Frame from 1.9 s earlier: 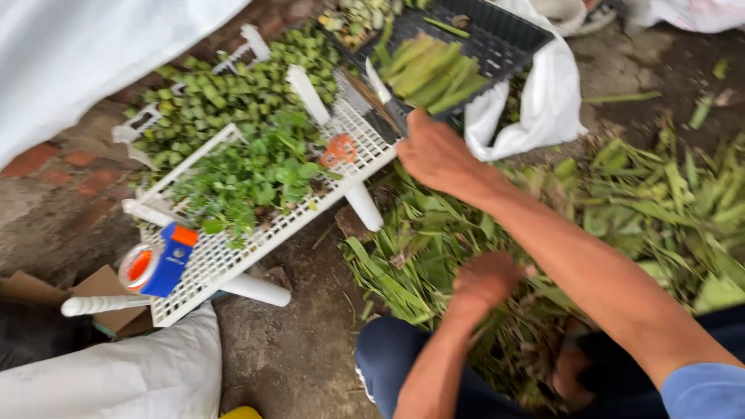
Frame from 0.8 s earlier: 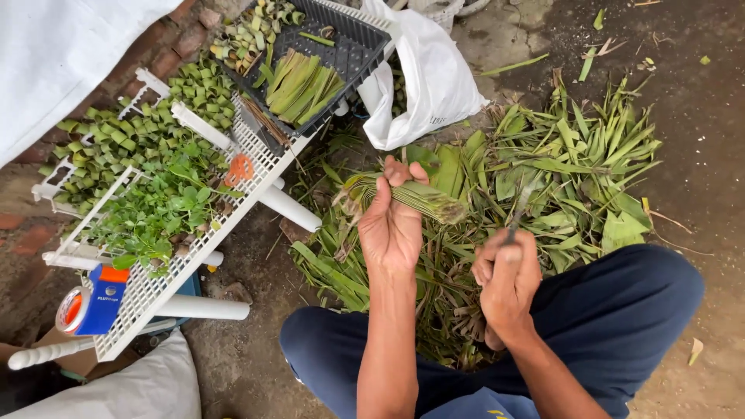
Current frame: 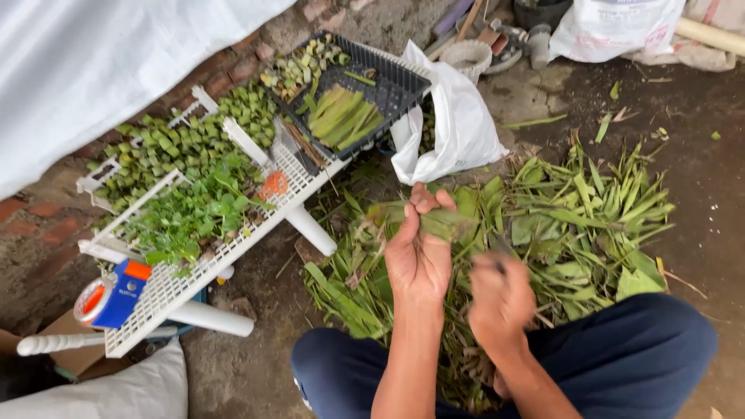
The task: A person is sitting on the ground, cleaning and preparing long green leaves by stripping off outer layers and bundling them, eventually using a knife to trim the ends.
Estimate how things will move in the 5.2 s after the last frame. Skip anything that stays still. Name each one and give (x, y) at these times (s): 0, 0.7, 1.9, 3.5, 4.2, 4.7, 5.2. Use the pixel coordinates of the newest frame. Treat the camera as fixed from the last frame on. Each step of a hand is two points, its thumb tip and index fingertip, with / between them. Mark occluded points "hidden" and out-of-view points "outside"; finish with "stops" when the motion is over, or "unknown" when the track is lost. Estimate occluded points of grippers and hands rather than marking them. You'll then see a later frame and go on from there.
black-handled knife: (499, 250) (485, 228) (507, 243) hidden (496, 237) (486, 238) (473, 238)
bundle of long green leaves: (417, 219) (406, 221) (411, 223) (394, 207) (419, 214) (411, 209) (419, 215)
left hand: (407, 204)/(414, 183) (416, 215)/(416, 193) (420, 220)/(420, 200) (391, 200)/(399, 190) (418, 206)/(425, 194) (415, 208)/(421, 192) (415, 210)/(424, 199)
right hand: (492, 268)/(478, 259) (488, 244)/(473, 263) (522, 263)/(496, 222) (136, 334)/(155, 308) (482, 242)/(484, 230) (483, 245)/(473, 235) (479, 259)/(469, 243)

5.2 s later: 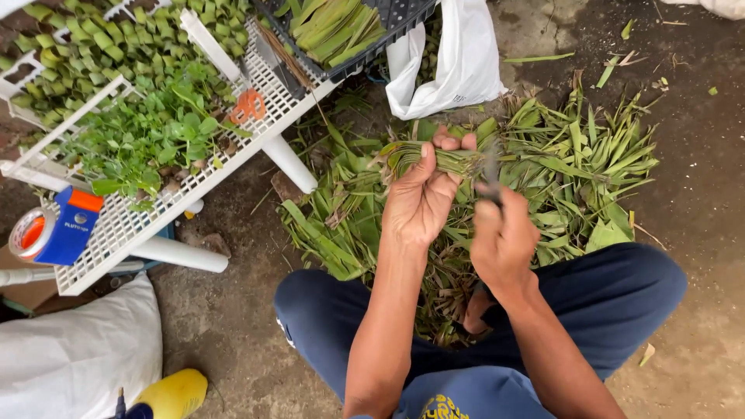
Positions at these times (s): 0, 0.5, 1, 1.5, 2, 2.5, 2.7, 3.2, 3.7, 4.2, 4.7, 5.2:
black-handled knife: (492, 189) (516, 215) (485, 186) (501, 202) (514, 195) (483, 183) (483, 185) (486, 198) (485, 199) (536, 226) (504, 208) (487, 225)
bundle of long green leaves: (428, 157) (427, 167) (423, 155) (426, 165) (431, 156) (427, 155) (427, 152) (429, 164) (428, 166) (431, 181) (416, 157) (422, 172)
left hand: (424, 151)/(436, 138) (425, 151)/(437, 143) (425, 148)/(438, 134) (428, 148)/(440, 140) (429, 147)/(439, 143) (432, 151)/(442, 145) (430, 151)/(440, 145) (432, 151)/(441, 145) (430, 156)/(440, 144) (433, 175)/(444, 162) (440, 197)/(454, 168) (424, 174)/(438, 152)
right hand: (498, 214)/(485, 194) (503, 207)/(496, 185) (497, 213)/(486, 187) (487, 203)/(480, 190) (500, 206)/(486, 193) (493, 206)/(483, 189) (490, 207)/(480, 190) (488, 208)/(481, 192) (487, 217)/(482, 200) (507, 217)/(496, 234) (475, 230)/(493, 238) (472, 224)/(469, 227)

